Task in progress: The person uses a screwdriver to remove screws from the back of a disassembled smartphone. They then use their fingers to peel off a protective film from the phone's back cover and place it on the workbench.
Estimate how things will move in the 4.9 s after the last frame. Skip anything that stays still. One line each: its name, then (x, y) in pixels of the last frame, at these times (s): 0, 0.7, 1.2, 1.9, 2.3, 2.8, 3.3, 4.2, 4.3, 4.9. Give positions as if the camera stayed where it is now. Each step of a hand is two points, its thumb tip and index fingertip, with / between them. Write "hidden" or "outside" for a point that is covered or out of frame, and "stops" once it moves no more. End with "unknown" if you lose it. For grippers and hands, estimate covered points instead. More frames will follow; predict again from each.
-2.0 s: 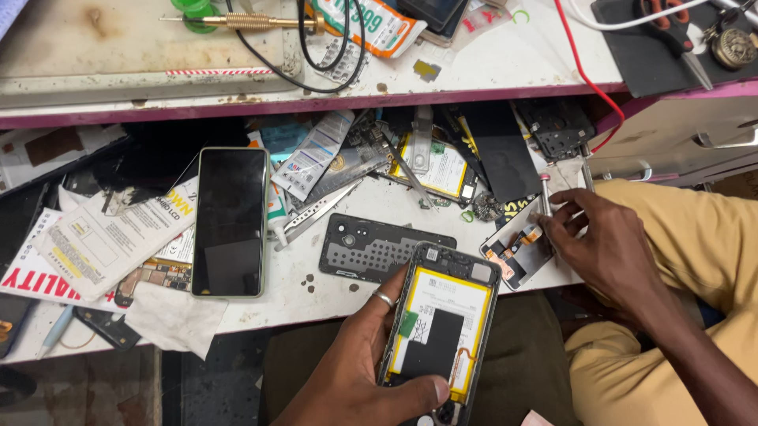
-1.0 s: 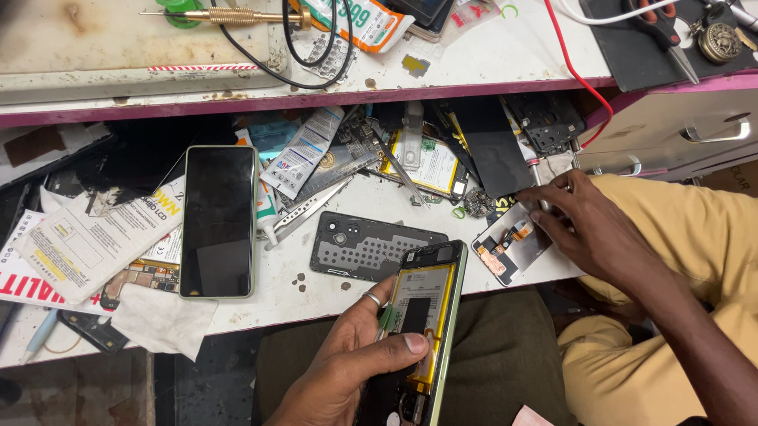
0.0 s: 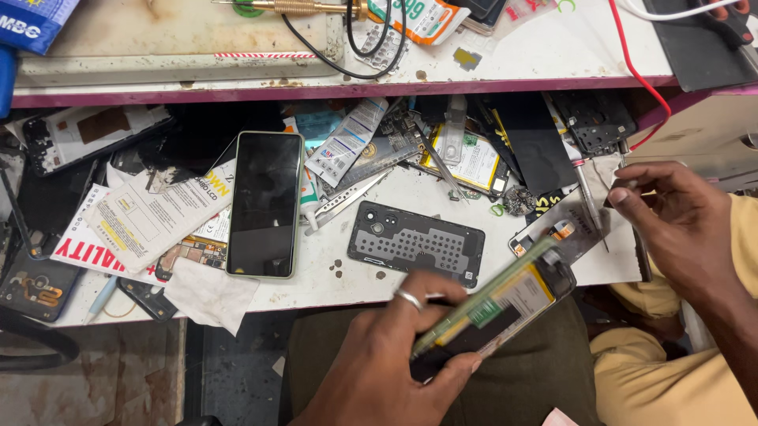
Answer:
green-framed disassembled smartphone: (495, 310) (468, 402) (469, 413) (464, 409) (458, 415) (464, 409) (468, 405) (454, 391) (448, 388) (445, 383)
small thin metal pry blade: (616, 193) (547, 347) (526, 407) (521, 405) (512, 418) (530, 407) hidden hidden hidden hidden
left hand: (475, 361)/(457, 291) outside/(483, 398) outside/(500, 405) (499, 422)/(500, 391) (492, 411)/(477, 402) (484, 403)/(474, 386) (498, 416)/(474, 384) (490, 423)/(462, 386) (488, 418)/(452, 379) (464, 355)/(425, 313)
right hand: (617, 198)/(622, 177) (556, 353)/(557, 321) (559, 425)/(548, 389) (522, 400)/(513, 386) (546, 411)/(537, 402) (563, 421)/(550, 389) (539, 364)/(523, 364) (496, 391)/(513, 391) (486, 384)/(502, 390) (460, 321)/(447, 315)

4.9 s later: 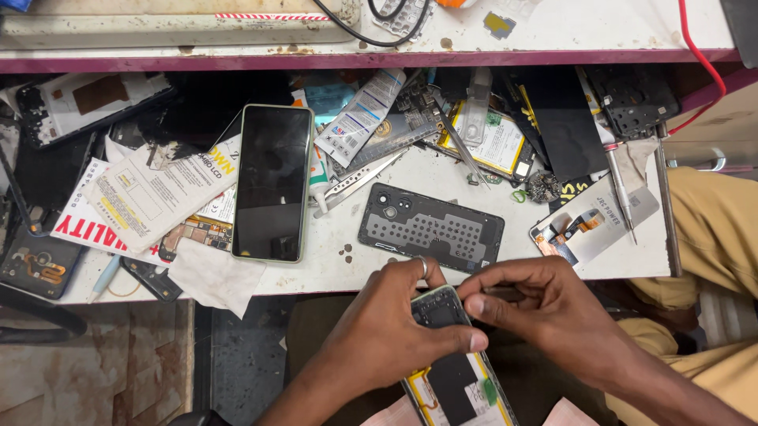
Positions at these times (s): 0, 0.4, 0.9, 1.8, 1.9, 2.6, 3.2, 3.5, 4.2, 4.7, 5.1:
green-framed disassembled smartphone: (458, 373) (454, 350) (477, 303) (453, 316) (453, 319) (498, 349) (463, 345) (476, 363) (497, 377) (492, 353) (473, 358)
small thin metal pry blade: hidden hidden hidden hidden hidden hidden hidden (581, 302) (583, 339) hidden hidden
tiny red and gold chip card: hidden (464, 284) (485, 233) (471, 226) stops
left hand: (480, 346)/(438, 299) (470, 319)/(435, 291) (496, 258)/(456, 210) (484, 279)/(457, 253) (484, 284)/(454, 257) (461, 293)/(442, 239) (379, 274)/(466, 271) (482, 317)/(471, 278) (515, 360)/(506, 301) (461, 304)/(512, 287) (386, 281)/(485, 273)
right hand: (475, 308)/(461, 302) (477, 278)/(455, 279) (497, 224)/(477, 225) (495, 219)/(489, 208) (498, 217)/(493, 206) (510, 387)/(526, 368) (518, 338)/(545, 283) (601, 321)/(597, 287) (610, 351)/(614, 316) (526, 340)/(535, 259) (487, 354)/(504, 270)

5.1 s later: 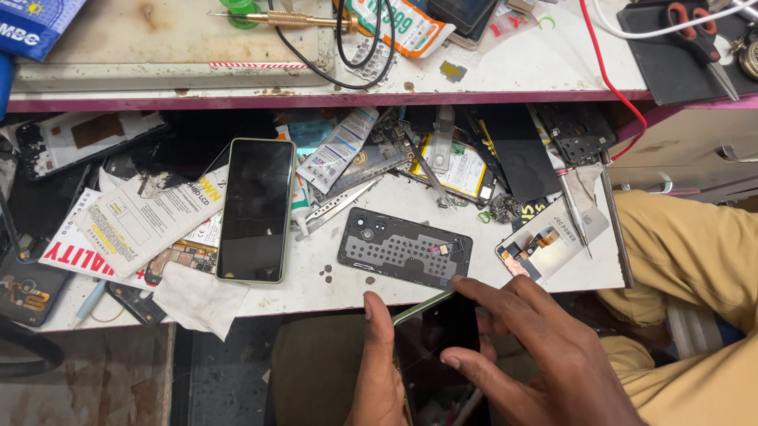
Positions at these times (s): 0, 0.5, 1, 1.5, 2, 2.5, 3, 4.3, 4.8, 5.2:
green-framed disassembled smartphone: (441, 364) (437, 362) (438, 366) (450, 373) (454, 370) (457, 370) (454, 367) (449, 364) (451, 370) (443, 364)
small thin metal pry blade: hidden hidden hidden hidden hidden hidden hidden (528, 324) (503, 329) (501, 336)
left hand: (361, 296)/(451, 288) (363, 285)/(454, 278) (382, 276)/(441, 291) (387, 283)/(436, 281) (383, 269)/(414, 263) (387, 284)/(438, 277) (400, 277)/(423, 269) (464, 337)/(464, 314) (464, 344)/(463, 322) (469, 347)/(466, 326)
right hand: (453, 361)/(464, 283) (453, 361)/(467, 305) (453, 359)/(477, 299) (461, 369)/(494, 315) (481, 363)/(505, 311) (489, 385)/(497, 333) (474, 364)/(483, 306) (520, 341)/(511, 320) (510, 353)/(521, 323) (502, 352)/(528, 347)

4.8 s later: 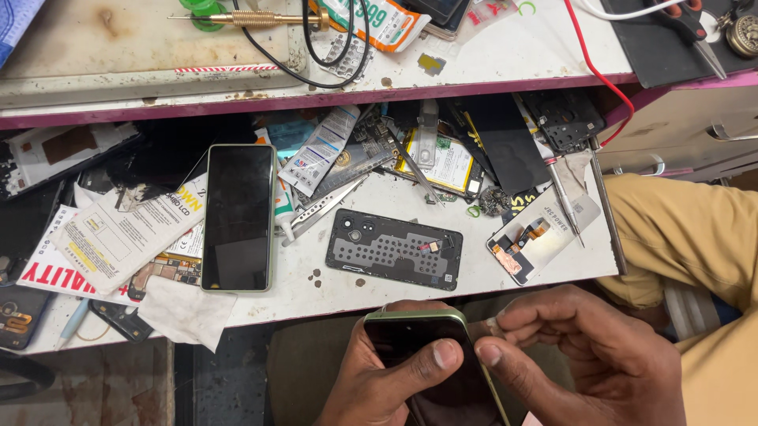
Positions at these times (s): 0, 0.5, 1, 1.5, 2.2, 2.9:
green-framed disassembled smartphone: (436, 373) (427, 367) (425, 368) (427, 370) (417, 362) (423, 371)
small thin metal pry blade: (486, 327) (483, 335) (485, 352) (482, 328) (476, 345) (484, 346)
left hand: (447, 346)/(447, 322) (451, 349)/(449, 325) (461, 360)/(456, 336) (443, 351)/(442, 325) (444, 352)/(442, 327) (449, 366)/(446, 335)
right hand: (494, 351)/(503, 320) (485, 352)/(510, 345) (481, 359)/(490, 348) (496, 346)/(510, 327) (481, 357)/(499, 351) (487, 354)/(508, 345)

